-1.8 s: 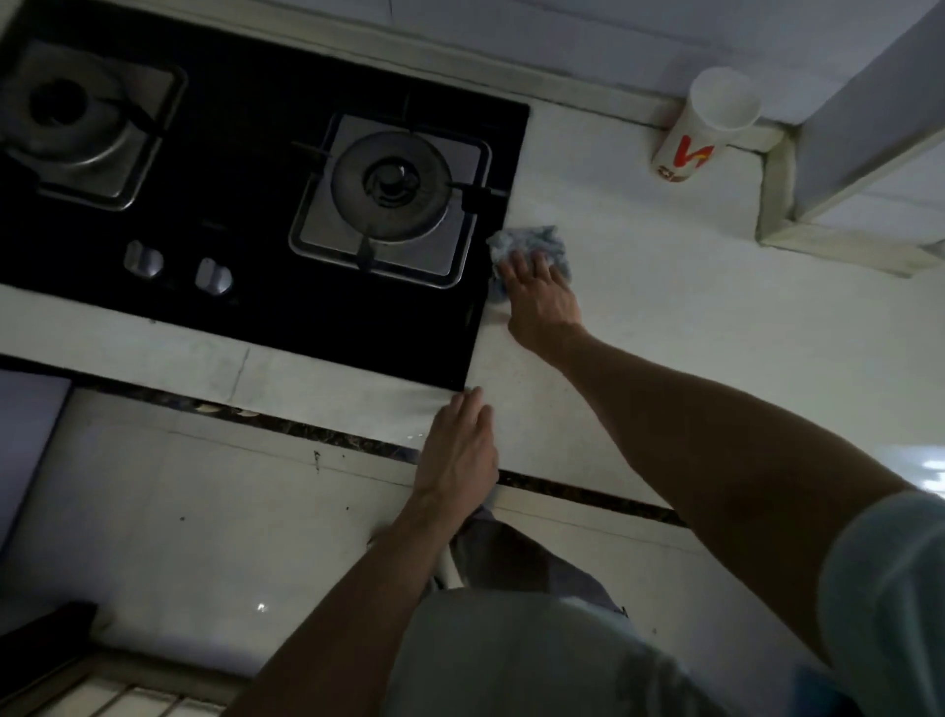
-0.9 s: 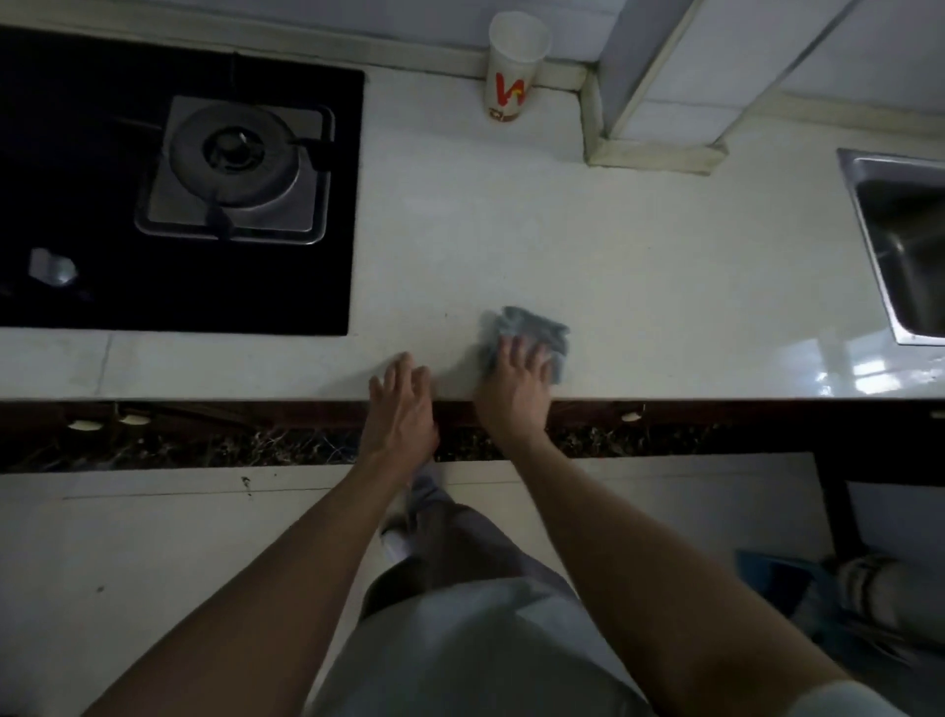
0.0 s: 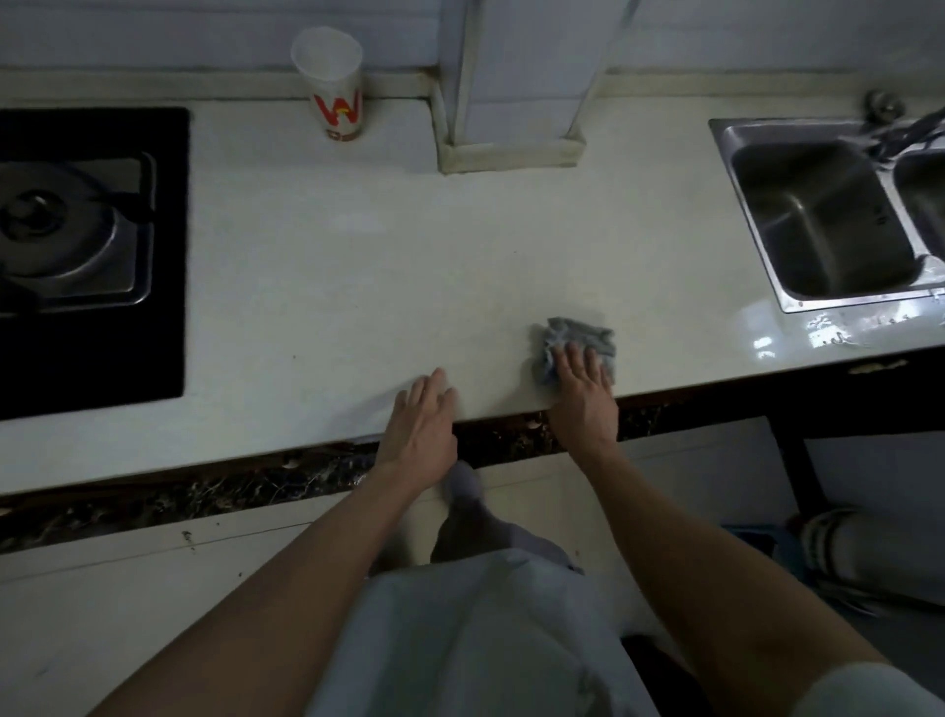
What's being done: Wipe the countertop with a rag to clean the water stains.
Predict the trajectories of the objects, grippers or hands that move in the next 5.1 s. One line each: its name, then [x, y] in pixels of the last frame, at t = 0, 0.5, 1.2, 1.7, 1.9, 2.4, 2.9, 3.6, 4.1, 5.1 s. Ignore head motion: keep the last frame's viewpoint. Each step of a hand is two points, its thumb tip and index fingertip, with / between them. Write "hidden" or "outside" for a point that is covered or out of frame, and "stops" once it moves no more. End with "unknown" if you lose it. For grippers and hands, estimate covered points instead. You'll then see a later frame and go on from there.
blue-gray rag: [577, 350] [629, 269] [323, 341] [611, 342] [540, 341] [334, 273] [576, 186] [466, 184] [388, 222] [429, 189]
left hand: [448, 432]/[451, 387] [488, 399]/[490, 358] [454, 434]/[445, 400] [450, 409]/[446, 376] [415, 415]/[409, 387] [408, 399]/[400, 373] [439, 348]/[425, 315] [440, 350]/[423, 312] [436, 354]/[424, 317] [388, 395]/[371, 353]
right hand: [567, 396]/[565, 345] [601, 287]/[618, 260] [365, 353]/[315, 355] [610, 383]/[594, 352] [532, 394]/[520, 353] [337, 308]/[321, 295] [562, 207]/[558, 191] [428, 203]/[442, 177] [384, 260]/[370, 239] [393, 199]/[415, 178]

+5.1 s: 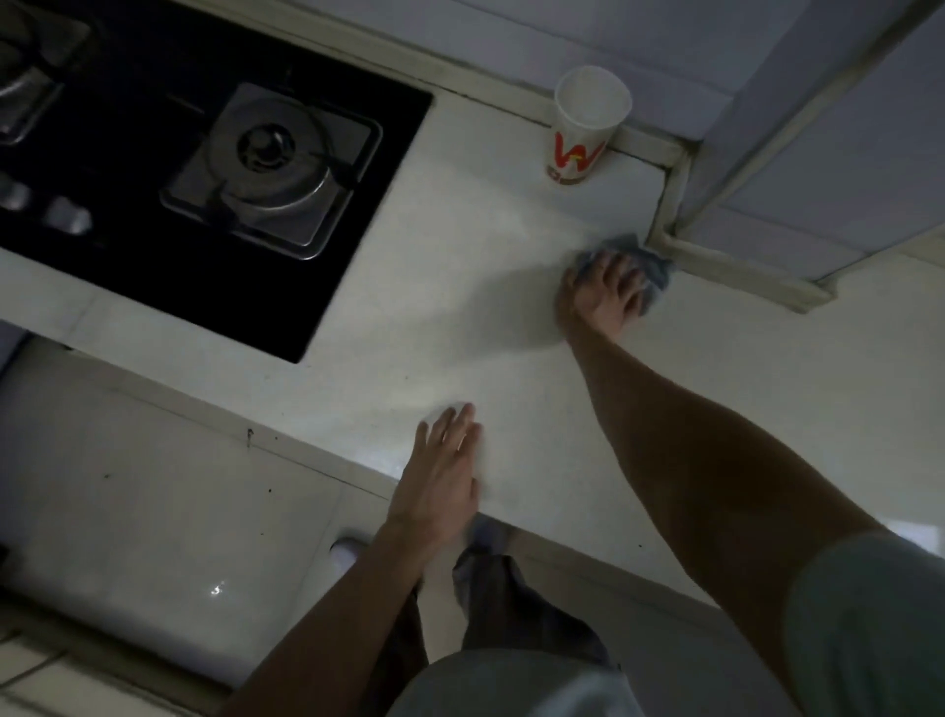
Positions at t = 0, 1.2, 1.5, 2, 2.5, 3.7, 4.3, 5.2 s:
blue-gray rag: [623, 271] [390, 305] [521, 372] [530, 373] [366, 425] outside outside outside
left hand: [471, 468]/[477, 414] [462, 460]/[465, 402] [425, 506]/[437, 473] [334, 490]/[344, 466] [296, 516]/[302, 496] [796, 600]/[823, 559] [843, 505]/[841, 460] [829, 455]/[854, 404]
right hand: [580, 266]/[614, 251] [378, 344]/[372, 332] [523, 403]/[506, 387] [485, 381]/[507, 360] [345, 483]/[348, 427] outside outside [927, 293]/outside

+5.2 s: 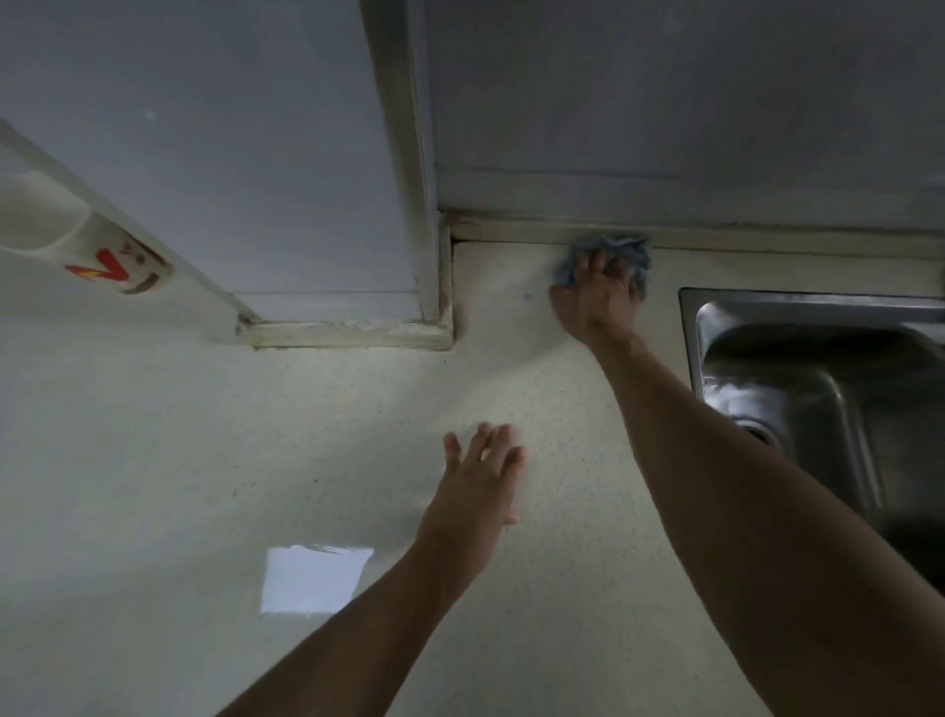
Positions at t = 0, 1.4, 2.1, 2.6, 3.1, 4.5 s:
blue-gray rag: [605, 265] [392, 400] [467, 715] outside [212, 563] [381, 604]
left hand: [507, 506]/[520, 436] [250, 701]/[279, 628] outside outside outside/[189, 698] outside/[180, 711]
right hand: [562, 286]/[582, 253] [345, 423]/[371, 385] outside/[442, 695] outside/[199, 696] [197, 629]/[191, 545] [342, 668]/[364, 578]

